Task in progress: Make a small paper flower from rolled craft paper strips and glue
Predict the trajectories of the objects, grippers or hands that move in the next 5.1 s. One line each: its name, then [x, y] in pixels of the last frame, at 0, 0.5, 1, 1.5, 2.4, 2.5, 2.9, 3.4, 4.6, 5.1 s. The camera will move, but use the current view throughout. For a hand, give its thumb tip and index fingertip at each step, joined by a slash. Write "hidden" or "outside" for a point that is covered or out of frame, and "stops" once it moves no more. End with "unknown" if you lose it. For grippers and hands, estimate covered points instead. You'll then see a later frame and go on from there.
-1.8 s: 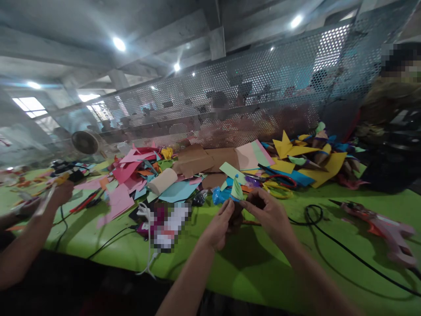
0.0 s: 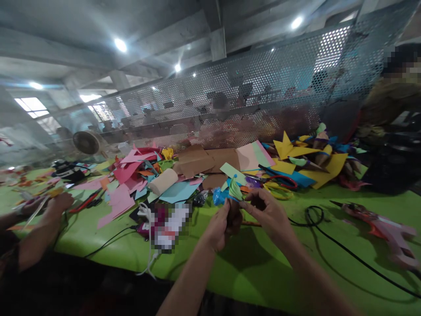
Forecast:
brown paper cone flower with green top and blue band: [234, 202] [236, 202] [236, 201] [227, 197] [229, 182] stops
left hand: [231, 197]/[233, 215] [232, 199]/[237, 213] [234, 201]/[239, 209] [223, 192]/[234, 204] [225, 179]/[235, 190] [225, 179]/[234, 191] stops
right hand: [242, 201]/[247, 201] [242, 202]/[248, 204] [243, 201]/[247, 203] [240, 211]/[236, 200] [238, 199]/[233, 190] [238, 200]/[233, 190] [242, 204]/[238, 192] [237, 206]/[233, 194] [243, 204]/[238, 190] [240, 207]/[234, 193]

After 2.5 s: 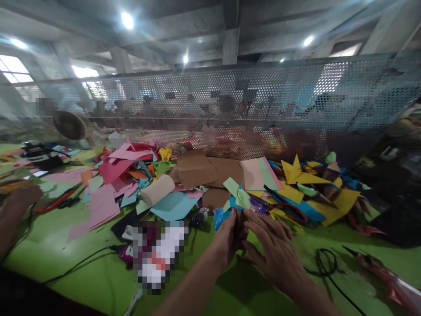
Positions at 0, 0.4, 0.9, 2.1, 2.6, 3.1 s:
right hand: [249, 237]/[245, 224] [252, 242]/[249, 228] [247, 243]/[243, 228] [256, 245]/[250, 225] [250, 246]/[246, 228] [250, 244]/[246, 227]

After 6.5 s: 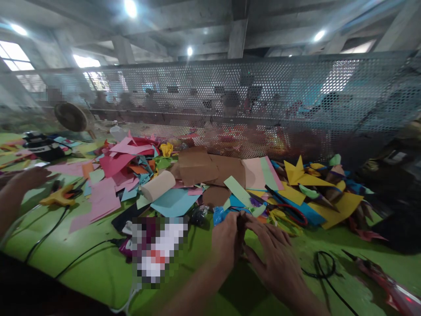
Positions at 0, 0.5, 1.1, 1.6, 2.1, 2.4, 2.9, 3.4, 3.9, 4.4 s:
left hand: [242, 225]/[242, 220] [241, 227]/[242, 224] [240, 225]/[242, 220] [239, 223]/[239, 219] [234, 214]/[238, 219] [230, 210]/[237, 220] unknown

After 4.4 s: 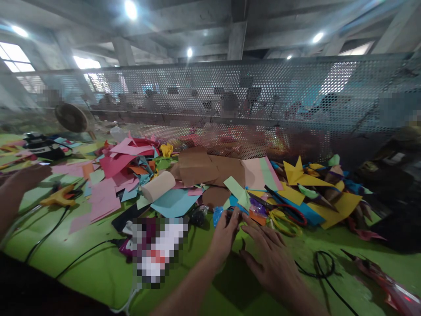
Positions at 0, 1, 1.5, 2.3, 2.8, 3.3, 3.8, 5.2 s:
left hand: [241, 211]/[238, 218] [241, 211]/[242, 220] [243, 213]/[241, 219] [241, 212]/[242, 216] [241, 211]/[243, 218] [238, 210]/[242, 222] [235, 207]/[235, 227] unknown

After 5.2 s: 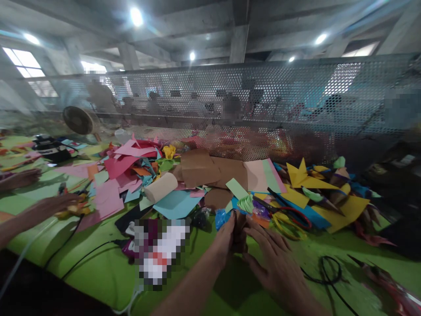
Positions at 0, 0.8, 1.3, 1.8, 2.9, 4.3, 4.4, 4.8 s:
right hand: [248, 249]/[244, 231] [250, 248]/[246, 230] [249, 246]/[243, 230] [247, 244]/[243, 227] [245, 244]/[238, 224] stops

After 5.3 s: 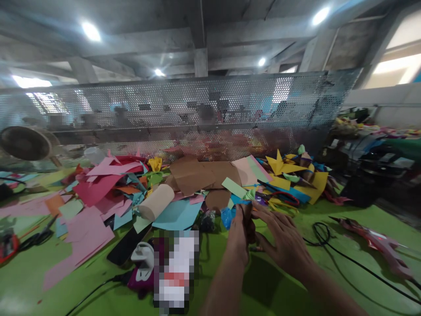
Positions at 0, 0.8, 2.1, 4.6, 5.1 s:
brown paper cone flower with green top and blue band: [247, 207] [244, 204] [250, 208] hidden [272, 198]
left hand: [239, 202]/[252, 217] [242, 201]/[250, 216] [256, 216]/[248, 209] unknown
right hand: [259, 229]/[252, 213] [265, 227]/[261, 210] [249, 214]/[244, 207] [206, 258]/[204, 250] unknown

